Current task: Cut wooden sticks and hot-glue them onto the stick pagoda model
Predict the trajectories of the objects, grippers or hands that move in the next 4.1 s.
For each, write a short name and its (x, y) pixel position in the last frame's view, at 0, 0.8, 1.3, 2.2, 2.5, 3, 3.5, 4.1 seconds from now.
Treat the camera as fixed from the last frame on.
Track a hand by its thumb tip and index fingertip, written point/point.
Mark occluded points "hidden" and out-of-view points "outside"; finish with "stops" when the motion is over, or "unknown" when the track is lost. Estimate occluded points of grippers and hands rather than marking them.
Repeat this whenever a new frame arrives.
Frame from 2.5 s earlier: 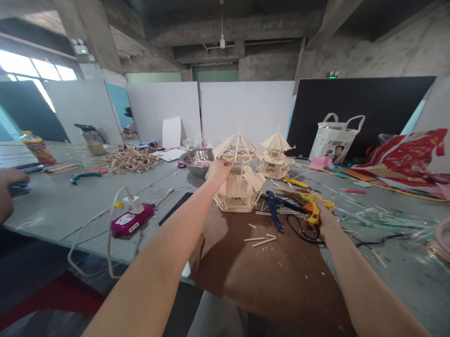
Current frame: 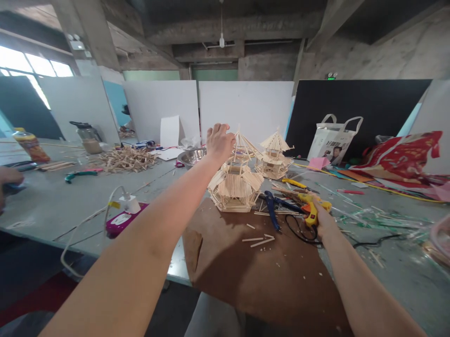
yellow hot glue gun: (310, 206) (310, 206) (310, 206) (309, 205) (310, 205) (318, 206) (321, 207) (322, 211)
left hand: (234, 140)/(235, 141) (331, 328)/(308, 313) unknown
right hand: (312, 199)/(308, 203) (311, 200)/(306, 204) (311, 201)/(308, 205) (310, 201)/(307, 205) (307, 201)/(307, 204) (323, 202)/(316, 204) (320, 208)/(326, 209) (262, 219)/(262, 201)

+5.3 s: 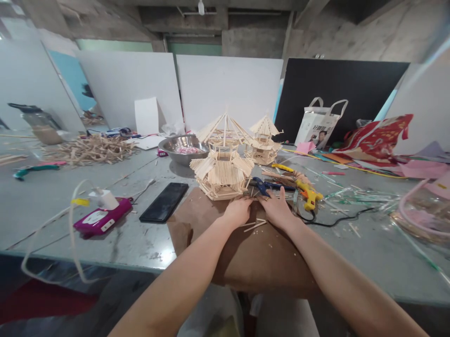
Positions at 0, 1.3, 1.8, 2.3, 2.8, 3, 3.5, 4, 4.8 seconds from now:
left hand: (249, 207)/(255, 201) (261, 205)/(260, 210) (256, 209)/(254, 212) (252, 209)/(253, 212) (253, 208)/(253, 211) (253, 208)/(253, 211) (253, 208)/(253, 211) (255, 209)/(254, 212) (257, 201)/(258, 205)
right hand: (267, 205)/(256, 199) (263, 195)/(261, 195) (282, 186)/(279, 188) (280, 198)/(274, 196) (280, 199)/(278, 198) (282, 196)/(280, 196) (282, 189)/(280, 191) (277, 196)/(278, 199) (284, 180)/(280, 177)

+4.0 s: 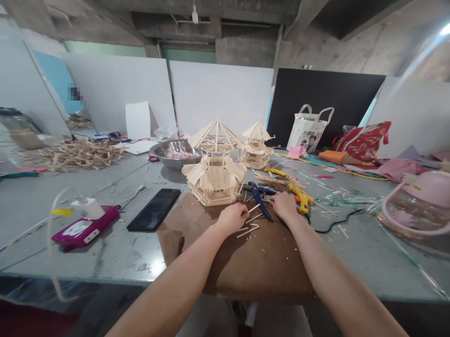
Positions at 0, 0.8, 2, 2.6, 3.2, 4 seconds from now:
thin wooden stick: (253, 208) (250, 200) (254, 205) (207, 153) (213, 146) (215, 146)
thin wooden stick: hidden (285, 180) (261, 196) (261, 199) (250, 204) (250, 204)
left hand: (248, 214)/(247, 217) (250, 207)/(251, 210) (257, 214)/(256, 221) (208, 155)/(209, 162) (213, 150)/(213, 155) (214, 150)/(214, 154)
right hand: (270, 201)/(271, 203) (276, 185)/(272, 182) (257, 197)/(259, 197) (257, 199)/(259, 199) (251, 210)/(251, 210) (251, 211)/(251, 211)

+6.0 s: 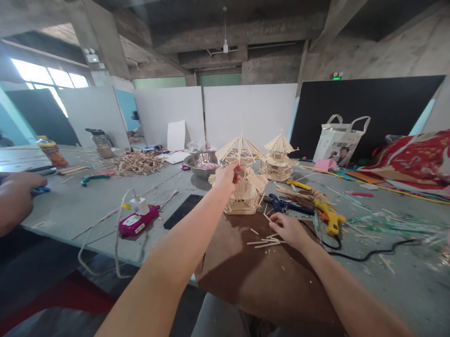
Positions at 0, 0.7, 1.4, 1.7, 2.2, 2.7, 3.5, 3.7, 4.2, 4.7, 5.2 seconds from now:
yellow hot glue gun: (330, 216) (326, 209) (332, 190) (301, 160) (258, 138) (248, 137) (246, 151) stops
thin wooden stick: (239, 157) (234, 171) (237, 177) (236, 173) stops
thin wooden stick: (268, 218) (268, 229) stops
left hand: (240, 161)/(239, 165) (234, 175)/(236, 179) (237, 186)/(238, 193) (234, 186)/(236, 194) (232, 185)/(235, 194) (231, 184)/(234, 192) stops
right hand: (272, 224)/(269, 223) (325, 209)/(332, 213) (326, 190)/(330, 196) (292, 167)/(299, 166) (258, 150)/(266, 153) (250, 147)/(259, 146) (251, 154)/(258, 163) (250, 154)/(257, 161) (251, 154)/(258, 165) (252, 155)/(257, 163) (251, 158)/(262, 169)

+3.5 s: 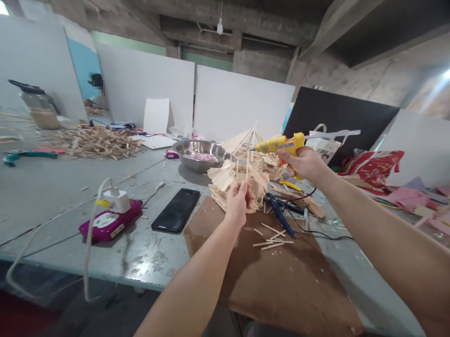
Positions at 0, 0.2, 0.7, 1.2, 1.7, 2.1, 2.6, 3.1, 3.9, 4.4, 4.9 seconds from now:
yellow hot glue gun: (283, 146) (282, 146) (283, 146) (284, 147) (283, 150) (283, 153) (281, 157) (281, 161) (280, 164) (279, 166) (279, 169)
right hand: (278, 150)/(279, 161) (277, 150)/(278, 159) (277, 150)/(280, 163) (277, 152)/(278, 161) (277, 155)/(284, 168) (277, 159)/(283, 171) (274, 165)/(283, 177) (274, 167)/(284, 180) (274, 172)/(282, 182) (273, 175)/(283, 185) (274, 177)/(286, 190)

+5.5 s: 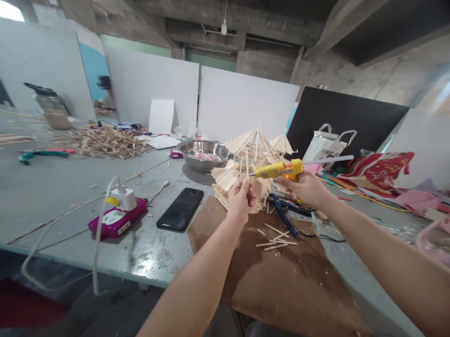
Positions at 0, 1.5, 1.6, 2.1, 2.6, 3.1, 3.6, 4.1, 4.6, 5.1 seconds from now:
yellow hot glue gun: (283, 170) (282, 146) (283, 146) (284, 145) (330, 195) (335, 206) (339, 206) stops
thin wooden stick: (247, 167) (247, 165) (247, 165) (247, 165) (249, 158) (254, 154) (258, 151) stops
left hand: (249, 179)/(250, 187) (247, 179)/(248, 187) (247, 179)/(249, 187) (248, 178)/(249, 186) (250, 172)/(249, 181) (253, 161)/(254, 169) (257, 159)/(257, 165) (258, 157)/(257, 163) stops
right hand: (276, 179)/(289, 192) (276, 156)/(280, 159) (276, 156)/(280, 159) (277, 155)/(284, 159) (334, 194)/(321, 196) (343, 204)/(329, 203) (345, 203)/(332, 202) stops

